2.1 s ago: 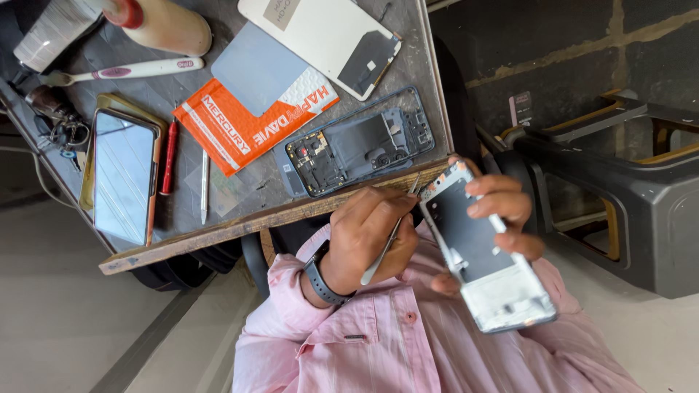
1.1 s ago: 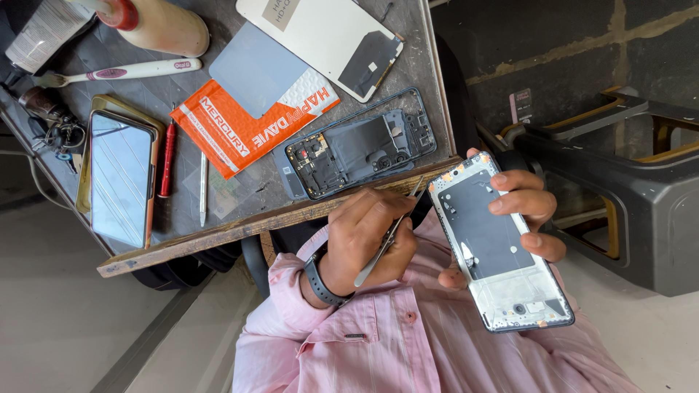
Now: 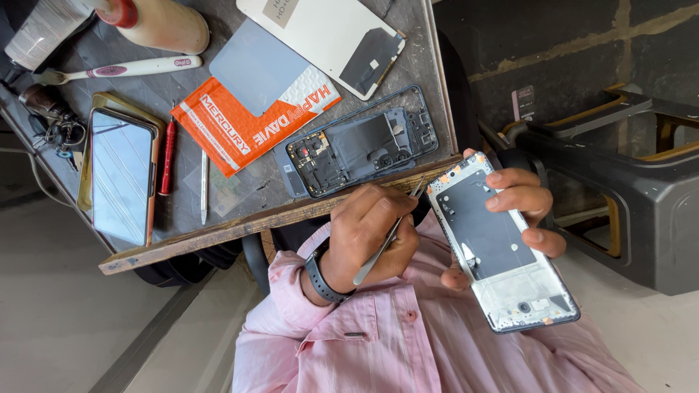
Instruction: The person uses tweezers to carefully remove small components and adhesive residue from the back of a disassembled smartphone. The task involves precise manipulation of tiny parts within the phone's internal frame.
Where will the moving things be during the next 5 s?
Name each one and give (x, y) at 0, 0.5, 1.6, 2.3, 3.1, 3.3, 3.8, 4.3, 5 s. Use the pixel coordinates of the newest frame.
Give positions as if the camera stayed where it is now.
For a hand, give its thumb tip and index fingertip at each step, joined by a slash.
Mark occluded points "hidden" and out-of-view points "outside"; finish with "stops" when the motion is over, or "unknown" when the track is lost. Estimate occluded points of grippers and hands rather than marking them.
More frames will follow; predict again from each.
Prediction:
silver phone frame with black pad: (501, 242) (503, 243) (507, 239) (512, 233) (516, 232) (517, 232) (519, 230) (522, 226) (526, 226)
metal tweezers: (390, 236) (390, 237) (383, 230) (382, 228) (379, 218) (382, 218) (381, 218) (386, 216) (393, 216)
left hand: (404, 217)/(409, 204) (404, 219)/(409, 206) (398, 214)/(402, 201) (400, 211)/(404, 199) (402, 204)/(405, 194) (406, 201)/(407, 190) (402, 201)/(404, 193) (409, 200)/(409, 193) (417, 200)/(412, 192)
right hand: (436, 281)/(535, 238) (439, 276)/(536, 231) (449, 274)/(544, 223) (456, 269)/(550, 217) (461, 270)/(557, 211) (463, 269)/(559, 208) (468, 270)/(566, 208) (473, 267)/(564, 203) (476, 260)/(566, 195)

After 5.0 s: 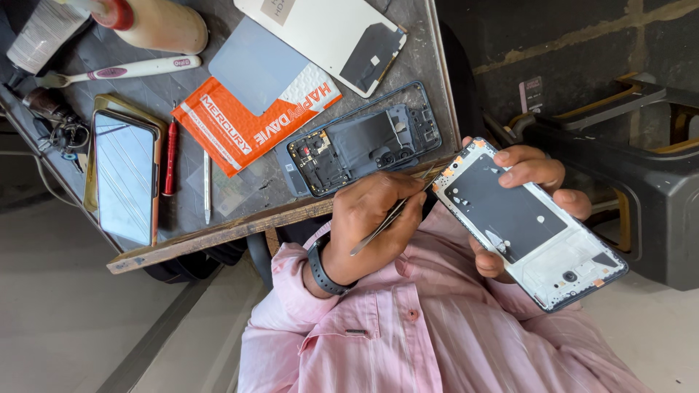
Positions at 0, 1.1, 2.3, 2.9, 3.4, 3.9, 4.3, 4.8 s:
metal tweezers: (393, 215) (388, 220) (392, 221) (395, 221) (392, 225) (400, 224) (390, 229) (387, 231)
left hand: (417, 199)/(412, 191) (410, 204)/(411, 196) (417, 206)/(414, 195) (417, 206)/(418, 194) (418, 201)/(415, 196) (423, 205)/(420, 197) (412, 209)/(411, 203) (410, 212)/(407, 205)

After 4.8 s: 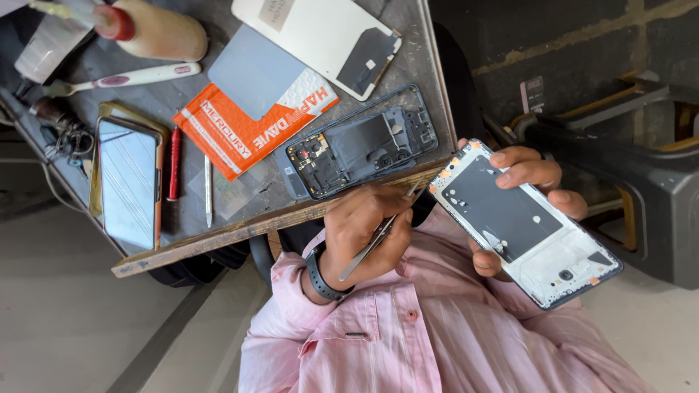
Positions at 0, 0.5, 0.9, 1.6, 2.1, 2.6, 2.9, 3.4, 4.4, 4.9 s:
silver phone frame with black pad: (523, 224) (527, 224) (533, 223) (538, 218) (535, 221) stops
metal tweezers: (382, 231) (395, 225) (403, 217) (417, 229) (411, 227) (415, 230) (409, 221) (414, 218) (413, 223) (419, 223)
left hand: (405, 211)/(401, 205) (419, 207)/(413, 196) (427, 198)/(426, 187) (440, 198)/(448, 184) (434, 197)/(433, 194) (443, 193)/(450, 184) (431, 195)/(432, 192) (437, 193)/(441, 185) (442, 192)/(442, 187) (445, 192)/(453, 182)
right hand: (473, 261)/(566, 194) (476, 259)/(564, 191) (476, 261)/(566, 192) (490, 253)/(583, 180) (483, 257)/(576, 187) (489, 257)/(580, 182) (479, 257)/(574, 184) (486, 263)/(583, 187) (480, 260)/(573, 183) (481, 259)/(575, 178)

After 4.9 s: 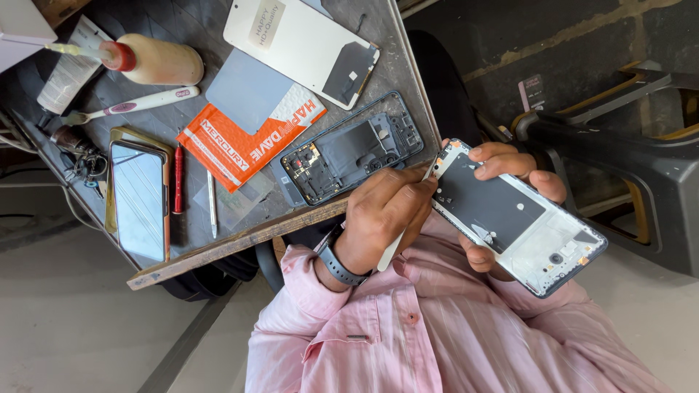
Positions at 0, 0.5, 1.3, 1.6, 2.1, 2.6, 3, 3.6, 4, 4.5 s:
silver phone frame with black pad: (514, 218) (514, 222) (475, 291) (467, 282) (481, 262) (502, 232) (503, 224) (511, 219) stops
metal tweezers: (405, 223) (397, 225) (383, 236) (390, 223) (384, 215) (381, 221) (389, 235) (403, 227) stops
left hand: (430, 192)/(433, 182) (427, 197)/(419, 187) (402, 223)/(405, 214) (404, 221)/(393, 216) (406, 205)/(399, 201) (418, 219)/(390, 188) (415, 210)/(408, 203) (424, 201)/(420, 193) (419, 204)/(417, 199) (421, 201)/(423, 192)
right hand: (466, 256)/(545, 170) (470, 269)/(552, 178) (423, 332)/(474, 303) (415, 317)/(453, 284) (432, 304)/(488, 246) (462, 279)/(531, 193) (465, 272)/(532, 186) (477, 268)/(541, 177) (463, 261)/(530, 178) (473, 265)/(541, 174)

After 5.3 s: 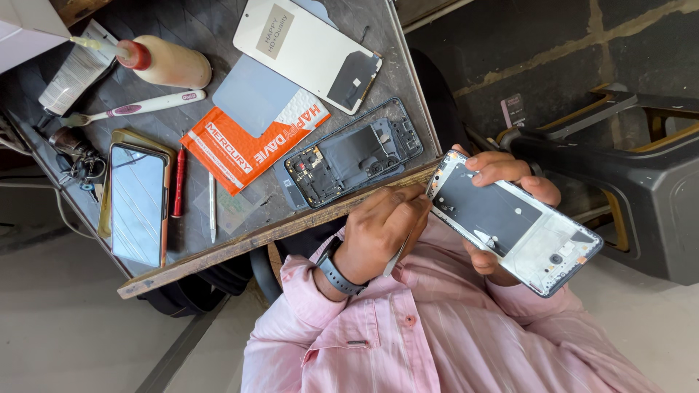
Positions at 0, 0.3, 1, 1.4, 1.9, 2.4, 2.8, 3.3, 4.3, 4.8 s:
left hand: (423, 212)/(426, 200) (428, 204)/(420, 194) (423, 208)/(424, 194) (423, 209)/(426, 195) (425, 199)/(431, 189) (427, 199)/(425, 196) (431, 200)/(429, 194) (426, 205)/(424, 201) (427, 204)/(426, 199) (425, 211)/(426, 202)

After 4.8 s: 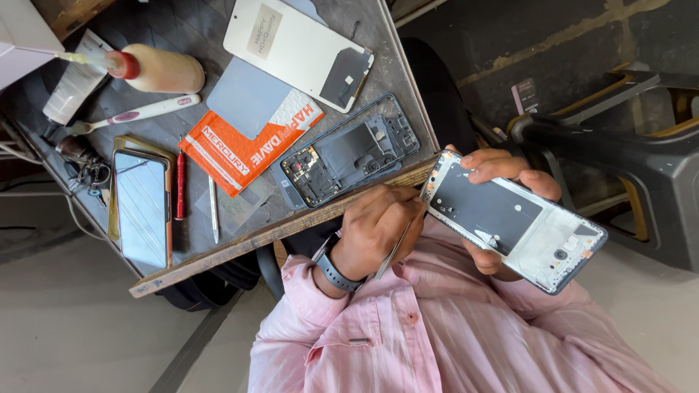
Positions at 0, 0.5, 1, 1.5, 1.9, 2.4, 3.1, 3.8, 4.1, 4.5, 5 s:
left hand: (421, 212)/(420, 204) (420, 207)/(418, 203) (422, 208)/(423, 202) (418, 214)/(419, 204) (419, 212)/(419, 203) (420, 209)/(420, 202) (423, 206)/(419, 199) (426, 202)/(423, 193) (425, 202)/(423, 193) (426, 198)/(426, 188) (434, 197)/(427, 190)
right hand: (478, 271)/(536, 174) (475, 257)/(529, 164) (485, 266)/(539, 174) (489, 269)/(543, 174) (483, 261)/(537, 170) (482, 266)/(538, 173) (479, 271)/(532, 174) (479, 270)/(531, 174) (481, 262)/(534, 169) (479, 271)/(531, 176) (481, 265)/(530, 173)

